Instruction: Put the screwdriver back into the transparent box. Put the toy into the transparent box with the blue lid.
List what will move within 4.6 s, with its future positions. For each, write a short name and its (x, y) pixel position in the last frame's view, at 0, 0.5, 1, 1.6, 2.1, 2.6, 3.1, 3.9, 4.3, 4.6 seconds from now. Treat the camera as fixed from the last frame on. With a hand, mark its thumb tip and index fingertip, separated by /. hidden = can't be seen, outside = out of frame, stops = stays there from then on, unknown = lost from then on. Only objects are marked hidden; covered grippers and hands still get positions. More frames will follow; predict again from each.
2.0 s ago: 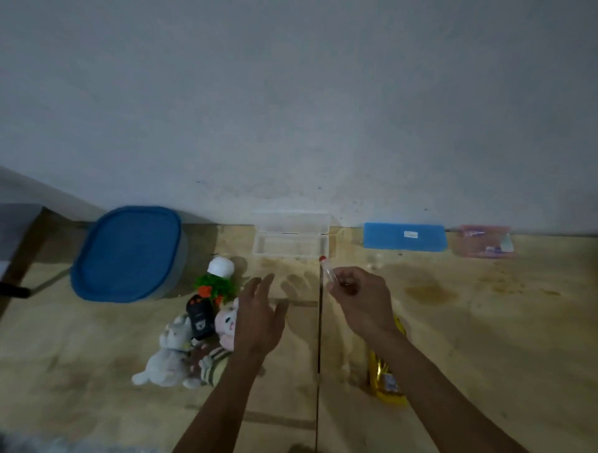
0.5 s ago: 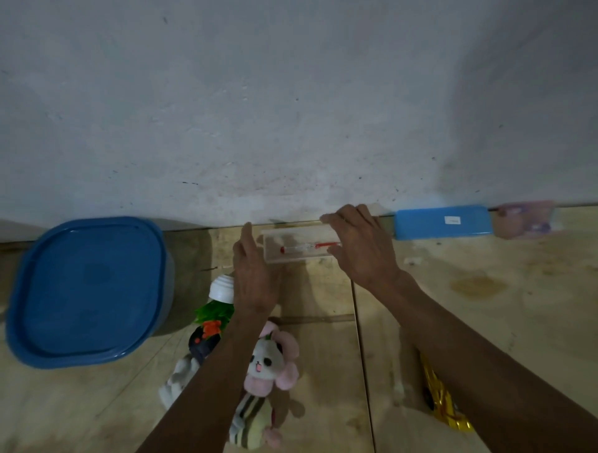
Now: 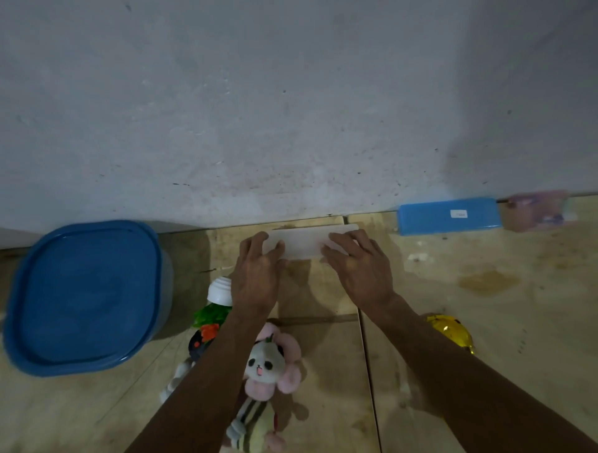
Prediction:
narrow transparent plastic case: (308, 242) (308, 228) (315, 229) stops
blue square lid: (82, 297) (82, 297) (82, 297) (82, 297) (78, 300) (69, 298) outside outside outside outside
left hand: (276, 264)/(276, 251) (280, 244)/(279, 239) (285, 286)/(277, 266) (97, 441)/(87, 424) (24, 320)/(15, 312) (4, 306)/outside outside outside outside outside/(10, 452)
right hand: (335, 261)/(329, 246) (349, 248)/(333, 231) (327, 281)/(321, 255) (170, 392)/(165, 363) (123, 302)/(146, 291) (110, 295)/(147, 282) outside/(57, 411) outside/(118, 433) outside/(106, 440) outside

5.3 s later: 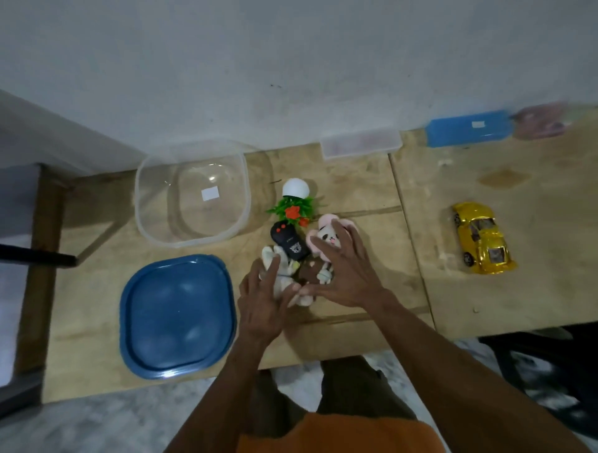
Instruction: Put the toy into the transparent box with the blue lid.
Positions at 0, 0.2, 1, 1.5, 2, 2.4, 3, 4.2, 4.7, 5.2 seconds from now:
white plush rabbit: (281, 275) (281, 276) (248, 288) (121, 204) (179, 196) (180, 194) (180, 210) stops
pink flower and brown bee plush toys: (324, 252) (325, 257) (310, 267) (205, 187) (216, 187) (215, 188) (221, 198) stops
black remote control with red buttons: (290, 240) (290, 240) (290, 240) (290, 240) (290, 240) (290, 240) (290, 240) (268, 230) (162, 191) (185, 175)
toy plant in white pot: (295, 201) (295, 201) (295, 201) (295, 201) (295, 201) (295, 201) (295, 201) (296, 177) (207, 174) (209, 174)
left hand: (297, 284)/(276, 253) (298, 282)/(284, 259) (258, 297)/(235, 258) (135, 211)/(91, 171) (175, 187)/(175, 178) (175, 185)/(180, 183) (226, 231)/(225, 228) (282, 235)/(244, 212) (171, 195)/(132, 175) (184, 175)/(168, 162)
right hand: (303, 289)/(315, 236) (306, 293)/(314, 246) (275, 298)/(309, 244) (164, 226)/(181, 155) (203, 206)/(197, 161) (193, 177)/(210, 160) (290, 186)/(302, 173) (291, 166)/(302, 143) (195, 170)/(203, 136) (205, 175)/(206, 142)

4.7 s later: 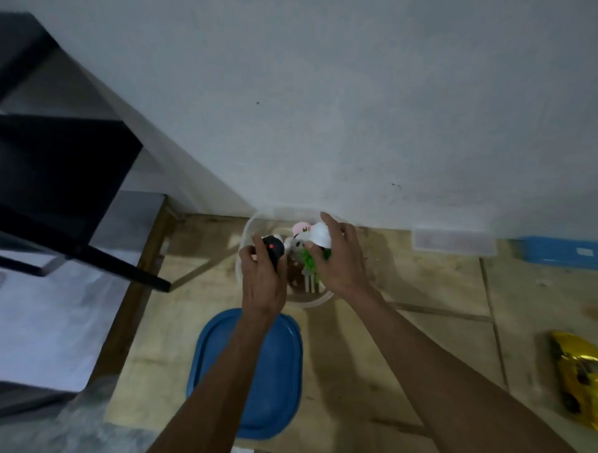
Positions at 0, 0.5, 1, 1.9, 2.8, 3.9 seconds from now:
blue square lid: (257, 374) (257, 374) (257, 374) (246, 371) (239, 375) (290, 258)
black remote control with red buttons: (273, 250) (283, 233) (286, 237) (286, 237) (286, 237) hidden
toy plant in white pot: (317, 246) (306, 239) (315, 243) (315, 243) (315, 243) hidden
left hand: (282, 258)/(254, 233) (284, 235)/(271, 219) (277, 229)/(271, 217) (206, 368)/(191, 353) (180, 362)/(175, 337) (263, 249)/(247, 235)
right hand: (310, 242)/(324, 214) (305, 240)/(313, 212) (310, 239)/(315, 218) (288, 370)/(296, 345) (282, 375)/(310, 356) (323, 251)/(344, 235)

